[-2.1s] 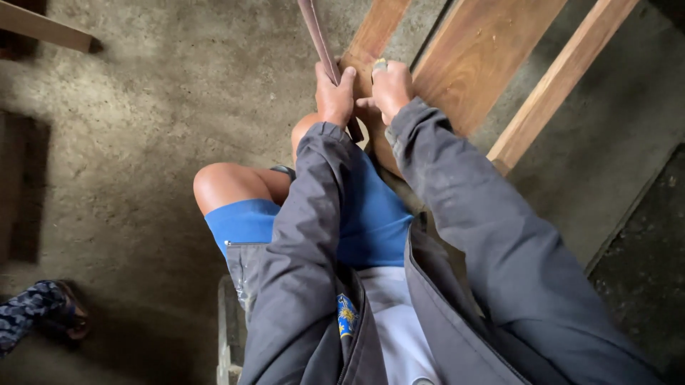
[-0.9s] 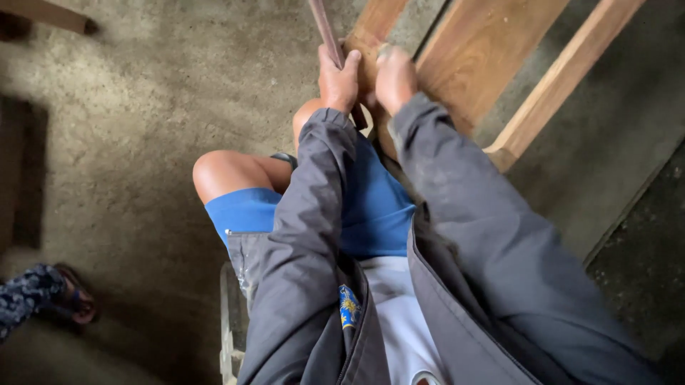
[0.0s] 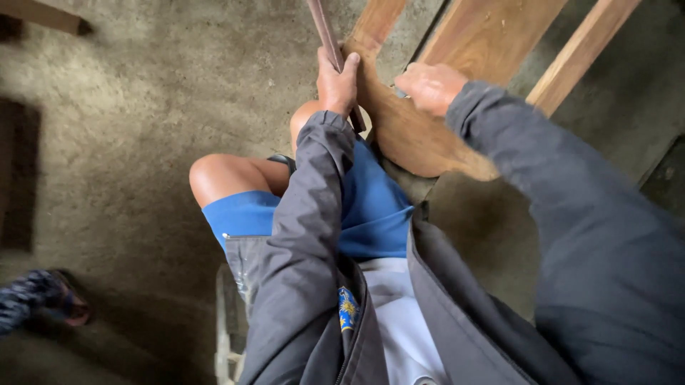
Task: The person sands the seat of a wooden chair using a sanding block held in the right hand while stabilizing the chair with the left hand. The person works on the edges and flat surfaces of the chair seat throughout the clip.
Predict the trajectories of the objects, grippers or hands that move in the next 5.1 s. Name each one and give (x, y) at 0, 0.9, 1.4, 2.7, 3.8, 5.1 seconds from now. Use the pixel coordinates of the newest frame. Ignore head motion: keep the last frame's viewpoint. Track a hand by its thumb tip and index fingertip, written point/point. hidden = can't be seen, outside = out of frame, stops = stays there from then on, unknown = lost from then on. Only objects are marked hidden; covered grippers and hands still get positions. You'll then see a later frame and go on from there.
small grey sanding block: (400, 92) (383, 49) (383, 67) (513, 132) (498, 124) (498, 124)
long brown sandpaper roll: (333, 49) (334, 52) (333, 48) (340, 49) (356, 55) (352, 55)
left hand: (354, 53)/(342, 44) (353, 53)/(341, 45) (353, 53)/(341, 42) (365, 58)/(350, 48) (376, 65)/(358, 54) (374, 63)/(355, 50)
right hand: (418, 88)/(412, 92) (385, 52)/(377, 64) (387, 76)/(388, 83) (526, 144)/(517, 143) (496, 132)/(491, 131) (497, 136)/(491, 130)

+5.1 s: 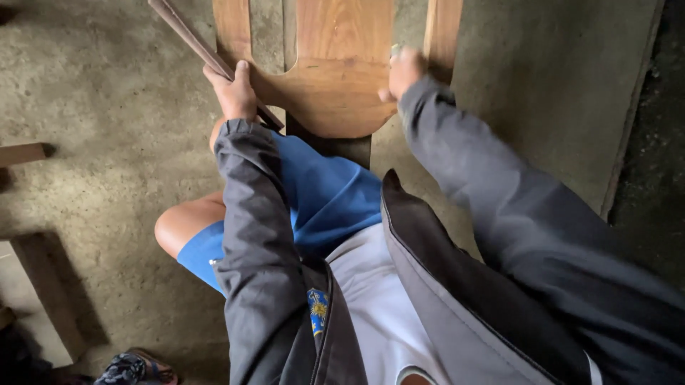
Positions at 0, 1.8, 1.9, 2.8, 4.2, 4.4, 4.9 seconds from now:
small grey sanding block: (396, 53) (397, 60) (397, 77) (417, 127) (435, 98) (407, 118) (390, 54)
long brown sandpaper roll: (217, 65) (221, 69) (218, 68) (213, 71) (203, 92) (202, 80) (233, 58)
left hand: (240, 62)/(220, 59) (238, 64)/(216, 59) (237, 64)/(217, 60) (239, 70)/(207, 63) (231, 79)/(211, 77) (232, 70)/(214, 68) (264, 64)/(241, 60)
right hand: (401, 66)/(393, 63) (397, 82)/(397, 71) (409, 106)/(408, 84) (426, 113)/(418, 81) (401, 57)/(400, 62) (397, 101)/(391, 87) (385, 53)/(392, 58)

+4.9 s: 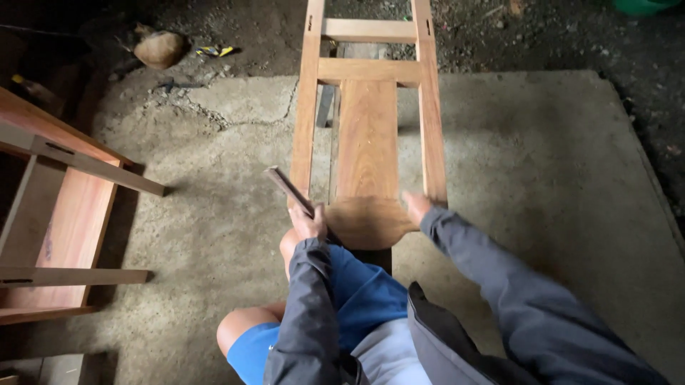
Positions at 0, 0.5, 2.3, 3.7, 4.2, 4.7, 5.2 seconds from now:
small grey sanding block: (406, 199) (406, 201) (407, 208) (401, 201) (416, 201) (330, 204) (435, 214)
long brown sandpaper roll: (302, 201) (305, 199) (302, 202) (292, 202) (284, 208) (265, 228) (273, 229)
left hand: (320, 204)/(306, 203) (327, 206)/(307, 203) (322, 209)/(299, 204) (316, 210)/(297, 207) (305, 208)/(293, 209) (280, 221)/(276, 221) (288, 218)/(286, 223)
right hand: (402, 197)/(408, 202) (402, 218)/(416, 212) (410, 203)/(407, 209) (396, 219)/(409, 215) (415, 200)/(411, 206) (332, 237)/(322, 216) (432, 232)/(433, 213)

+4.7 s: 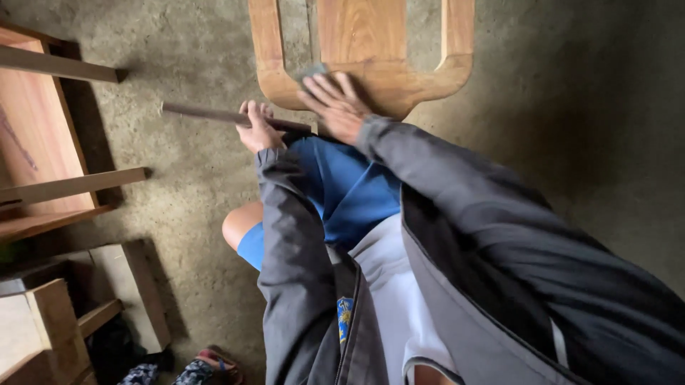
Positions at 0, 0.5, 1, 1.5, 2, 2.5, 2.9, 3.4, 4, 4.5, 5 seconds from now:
small grey sanding block: (312, 75) (455, 74) (384, 105) (302, 86) (450, 70) (365, 112) (378, 81) (440, 71) (373, 75) (291, 89) (392, 93)
long brown sandpaper roll: (236, 118) (244, 120) (220, 193) (256, 132) (249, 131) (239, 139) (247, 130) (241, 130) (238, 137) (236, 138) (248, 126)
left hand: (252, 106)/(248, 106) (259, 102)/(259, 109) (210, 179)/(219, 176) (269, 116)/(277, 114) (264, 117)/(274, 113) (253, 125)/(264, 123) (264, 115)/(271, 116) (259, 115)/(270, 115) (254, 122)/(264, 124) (255, 122)/(264, 126) (268, 110)/(272, 117)
right hand: (322, 119)/(304, 93) (450, 100)/(454, 73) (388, 133)/(372, 118) (303, 121)/(292, 106) (422, 106)/(430, 79) (380, 101)/(369, 86) (361, 113)/(353, 95) (413, 107)/(416, 78) (375, 101)/(363, 91) (302, 120)/(282, 106) (378, 124)/(368, 109)

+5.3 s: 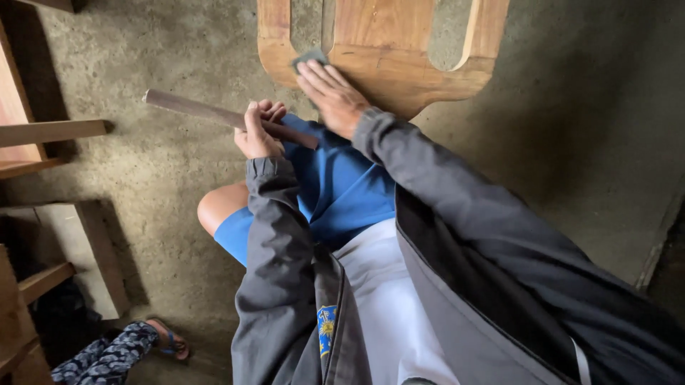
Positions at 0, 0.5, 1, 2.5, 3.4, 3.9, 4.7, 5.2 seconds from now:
small grey sanding block: (309, 61) (360, 59) (447, 77) (414, 56) (433, 44) (432, 54) (436, 43) (439, 46)
long brown sandpaper roll: (231, 119) (247, 104) (240, 106) (275, 63) (292, 53) (289, 53) (271, 41) (266, 57)
left hand: (252, 103)/(263, 105) (270, 93)/(277, 95) (266, 93)/(269, 99) (299, 55)/(283, 43) (312, 61)/(287, 45) (312, 60)/(282, 44) (297, 62)/(276, 45) (289, 76)/(270, 48)
right hand: (324, 94)/(300, 77) (357, 91)/(339, 79) (430, 115)/(425, 89) (404, 92)/(399, 65) (420, 54)/(425, 50) (437, 54)/(428, 60) (439, 51)/(441, 56) (434, 45)/(437, 45)

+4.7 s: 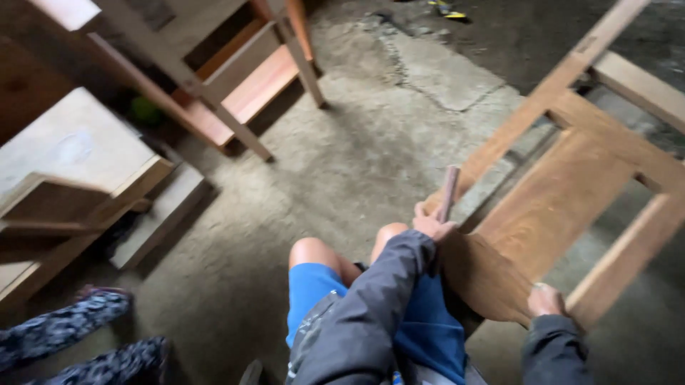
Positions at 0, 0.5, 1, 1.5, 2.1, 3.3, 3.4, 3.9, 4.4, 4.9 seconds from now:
small grey sanding block: (538, 287) (539, 290) (542, 287) (538, 283) (533, 293) hidden hidden hidden hidden (452, 211)
long brown sandpaper roll: (446, 203) (446, 209) (445, 206) (446, 204) (435, 205) (420, 194) (417, 193) stops
left hand: (456, 224)/(444, 206) (455, 227)/(448, 206) (453, 227)/(446, 208) (454, 226)/(447, 206) (439, 191)/(425, 177) (431, 220)/(427, 210) (428, 212)/(422, 206) stops
right hand: (539, 293)/(537, 298) (536, 286)/(537, 289) (543, 287)/(539, 295) (537, 281)/(537, 291) (534, 310)/(534, 314) (443, 231)/(447, 230) (444, 224)/(446, 223) (451, 221)/(453, 223) (449, 215)/(448, 218) (450, 224)/(453, 221)

